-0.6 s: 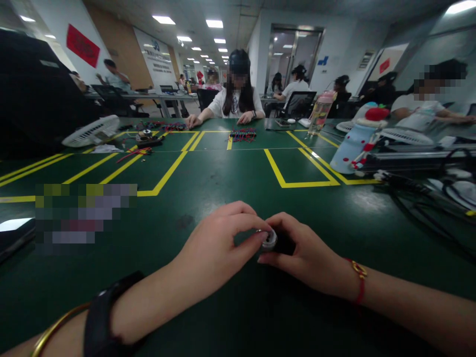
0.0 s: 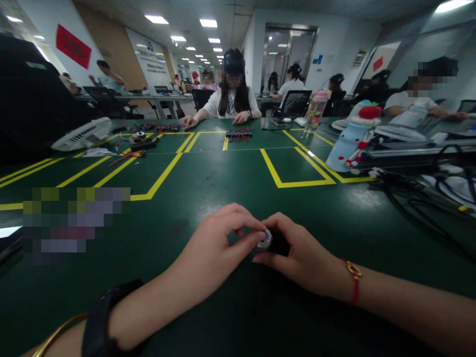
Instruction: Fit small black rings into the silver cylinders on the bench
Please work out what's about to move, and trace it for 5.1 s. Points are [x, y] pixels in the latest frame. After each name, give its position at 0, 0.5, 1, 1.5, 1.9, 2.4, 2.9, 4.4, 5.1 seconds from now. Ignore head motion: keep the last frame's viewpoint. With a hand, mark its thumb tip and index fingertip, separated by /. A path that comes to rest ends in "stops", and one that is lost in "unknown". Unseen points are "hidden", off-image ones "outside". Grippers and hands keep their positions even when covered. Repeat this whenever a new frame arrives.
silver cylinder: [264, 240] [267, 235] [356, 185] stops
small black ring: [265, 235] [244, 247] [243, 248] hidden hidden hidden hidden hidden hidden
left hand: [263, 234]/[268, 233] [241, 248]/[245, 240] [176, 209]/[177, 208] [179, 214]/[180, 212] [179, 214]/[179, 213] [180, 215]/[181, 214] stops
right hand: [259, 264]/[258, 235] [265, 248]/[267, 225] [347, 181]/[360, 177] [260, 261]/[241, 255] [287, 212]/[279, 213] [312, 185]/[314, 183] [369, 176]/[374, 172] [360, 172]/[370, 174] [359, 172]/[370, 174]

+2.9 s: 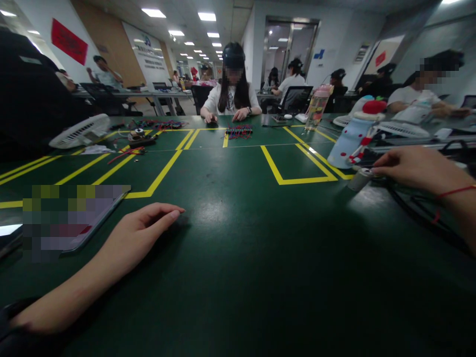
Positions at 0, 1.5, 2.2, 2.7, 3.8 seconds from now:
silver cylinder: [360, 180] [360, 180] [360, 180] [359, 181] [265, 226]
right hand: [372, 172]/[376, 168] [363, 167]/[373, 170] [362, 168]/[373, 170] [367, 168]/[372, 170] [272, 236]/[264, 219]

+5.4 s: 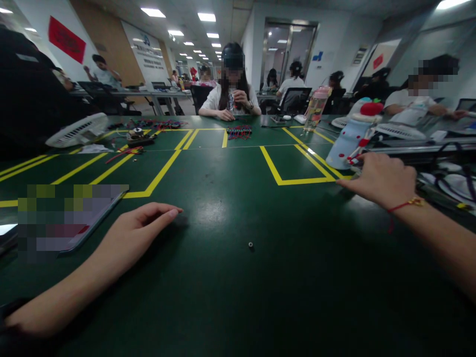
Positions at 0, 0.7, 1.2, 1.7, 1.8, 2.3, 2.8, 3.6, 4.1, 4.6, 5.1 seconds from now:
silver cylinder: [347, 187] [355, 183] [355, 183] [355, 183] [355, 183] [355, 183] [357, 183] [265, 232] stops
small black ring: [251, 245] hidden hidden hidden hidden hidden hidden [267, 225] [262, 228] [254, 237] [247, 245]
left hand: [179, 212]/[179, 213] [184, 218]/[184, 219] [184, 220]/[185, 220] [186, 220]/[187, 220] [187, 219]/[187, 220] [186, 219]/[187, 220] [185, 220]/[186, 221] [187, 219]/[187, 221] [257, 229]/[263, 221] [249, 212]/[252, 214] [247, 245]/[253, 240]
right hand: [333, 180]/[349, 166] [334, 167]/[339, 160] [355, 174]/[366, 171] [355, 173]/[367, 172] [353, 174]/[365, 174] [356, 172]/[362, 172] [362, 174]/[366, 174] [272, 246]/[269, 229] [263, 259]/[259, 224] [264, 258]/[259, 218] [264, 256]/[256, 220]

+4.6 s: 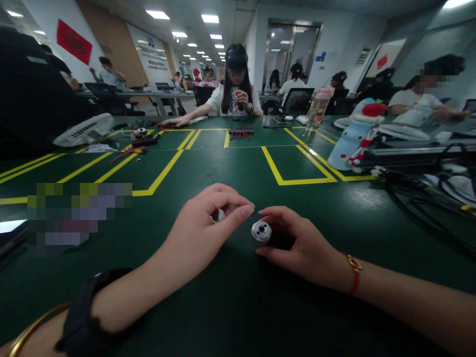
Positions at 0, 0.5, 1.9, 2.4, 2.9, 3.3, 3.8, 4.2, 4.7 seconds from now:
silver cylinder: [261, 234] [262, 233] [361, 183] stops
small black ring: [254, 236] [247, 244] hidden hidden hidden hidden hidden hidden hidden
left hand: [249, 211]/[251, 213] [247, 243]/[253, 239] [178, 204]/[181, 210] [177, 204]/[181, 211] [177, 204]/[182, 211] stops
right hand: [263, 256]/[259, 217] [264, 254]/[256, 219] [255, 264]/[235, 255] [351, 164]/[353, 166] [370, 169]/[371, 169] [364, 170]/[374, 172] [367, 171]/[376, 173] [366, 170]/[378, 174] [365, 171]/[373, 172]

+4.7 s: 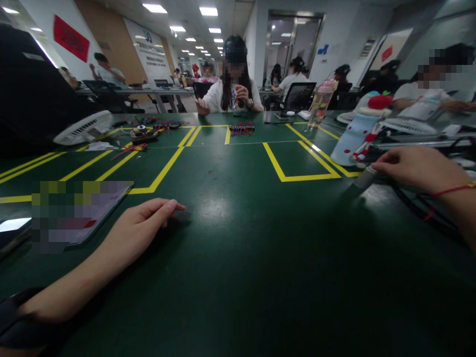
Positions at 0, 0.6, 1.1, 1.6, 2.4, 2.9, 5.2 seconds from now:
silver cylinder: [365, 178] [322, 176] [266, 231] [265, 230] [334, 174] hidden [365, 177]
small black ring: hidden hidden [266, 224] [261, 231] [252, 242] [252, 242] hidden
left hand: [177, 204]/[181, 208] [183, 203]/[187, 210] [211, 217]/[214, 214] [257, 212]/[260, 214] [202, 207]/[203, 213] [176, 205]/[180, 208] [180, 208]/[183, 214]
right hand: [371, 166]/[379, 168] [325, 178]/[328, 161] [270, 249]/[260, 212] [267, 250]/[258, 219] [326, 177]/[335, 164] [321, 177]/[321, 168] [365, 168]/[378, 164]

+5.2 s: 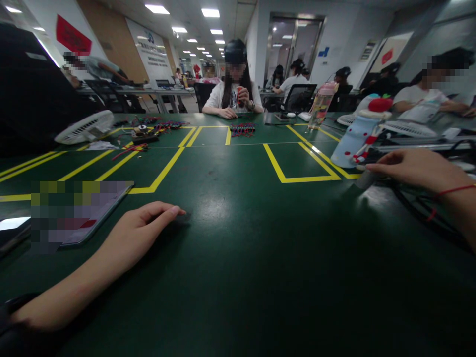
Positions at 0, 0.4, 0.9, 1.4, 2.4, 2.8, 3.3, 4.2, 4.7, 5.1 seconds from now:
silver cylinder: [365, 179] [333, 172] [263, 230] [268, 230] [366, 181] [370, 179] stops
small black ring: hidden hidden [264, 224] [260, 230] [253, 241] hidden hidden hidden hidden hidden
left hand: [181, 208]/[183, 214] [182, 208]/[184, 214] [209, 218]/[211, 215] [261, 224]/[261, 224] [178, 204]/[178, 207] [183, 208]/[183, 210] [185, 207]/[185, 209] [185, 209]/[186, 212] stops
right hand: [365, 170]/[378, 166] [334, 173]/[333, 164] [267, 249]/[257, 213] [268, 248]/[263, 224] [355, 174]/[370, 169] [267, 249]/[246, 239] [368, 163]/[358, 158] [380, 167]/[375, 163] [383, 169]/[376, 162] [381, 168]/[380, 163]

